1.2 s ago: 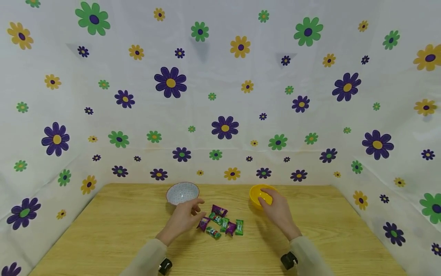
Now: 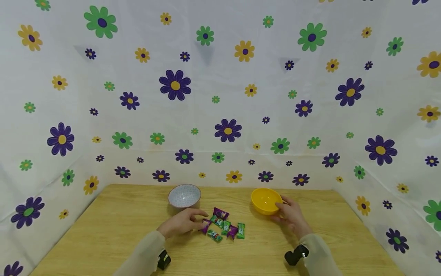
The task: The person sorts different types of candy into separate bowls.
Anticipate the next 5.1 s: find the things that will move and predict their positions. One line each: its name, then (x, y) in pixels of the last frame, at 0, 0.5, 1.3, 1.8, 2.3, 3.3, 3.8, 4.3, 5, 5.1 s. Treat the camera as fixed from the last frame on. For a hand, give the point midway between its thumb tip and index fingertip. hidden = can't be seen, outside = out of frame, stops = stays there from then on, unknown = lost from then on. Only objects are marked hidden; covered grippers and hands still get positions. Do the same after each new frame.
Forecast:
purple wrapped candy: (205, 226) (205, 228) (203, 228) (204, 228) (208, 219) (232, 208) (240, 204) (246, 199) (258, 201) (259, 201)
left hand: (201, 215) (201, 219) (200, 220) (199, 220) (204, 213) (225, 200) (232, 198) (238, 192) (248, 193) (249, 193)

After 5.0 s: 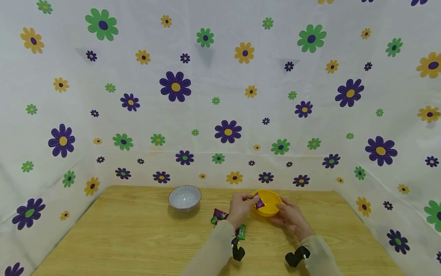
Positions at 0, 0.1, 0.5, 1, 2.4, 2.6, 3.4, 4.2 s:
purple wrapped candy: (220, 215) (220, 215) (220, 215) hidden (223, 215) (223, 215) (225, 216) (232, 210)
left hand: (248, 194) (249, 194) (244, 193) (232, 192) (215, 208) (215, 209) (215, 209) (221, 204)

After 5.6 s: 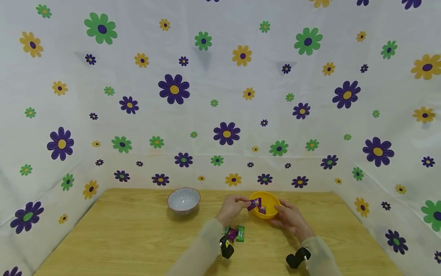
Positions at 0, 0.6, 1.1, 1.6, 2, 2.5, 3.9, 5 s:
purple wrapped candy: (254, 204) (265, 203) stops
purple wrapped candy: (232, 235) (232, 235) (232, 235) (232, 235) (232, 235) (232, 235) (232, 233) (239, 216)
left hand: (242, 198) (251, 198) (247, 199) (241, 200) (229, 208) (227, 220) (226, 223) (231, 206)

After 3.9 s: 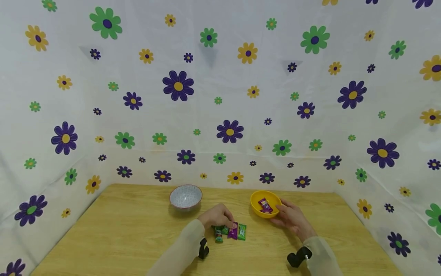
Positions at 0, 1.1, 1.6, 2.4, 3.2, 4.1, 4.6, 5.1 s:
purple wrapped candy: (233, 231) (241, 214) (253, 206) (261, 208) stops
left hand: (227, 221) (233, 204) (243, 197) (245, 194) (231, 200) (207, 198) (191, 193) (174, 189)

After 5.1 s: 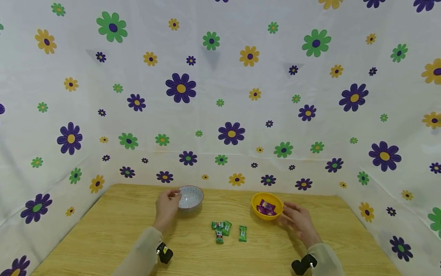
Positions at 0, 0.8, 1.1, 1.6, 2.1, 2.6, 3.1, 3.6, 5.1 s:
green wrapped candy: (243, 233) (243, 233) (243, 233) (243, 233) (243, 235) (243, 236) (242, 232) (234, 225) (206, 202)
right hand: (273, 200) (261, 201) (249, 210) (236, 221) (233, 226) (235, 226) (234, 222) (228, 216) (203, 194)

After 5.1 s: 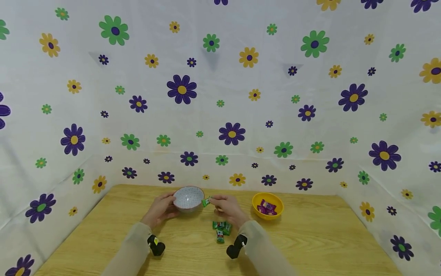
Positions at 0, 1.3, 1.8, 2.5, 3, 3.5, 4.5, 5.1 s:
green wrapped candy: (207, 202) (188, 204) stops
green wrapped candy: (227, 228) (227, 228) (227, 228) (227, 228) (230, 229) (230, 230) (230, 224) (225, 215)
right hand: (204, 194) (199, 192) (210, 199) (218, 216) (221, 220) (221, 221) (223, 214) (219, 207)

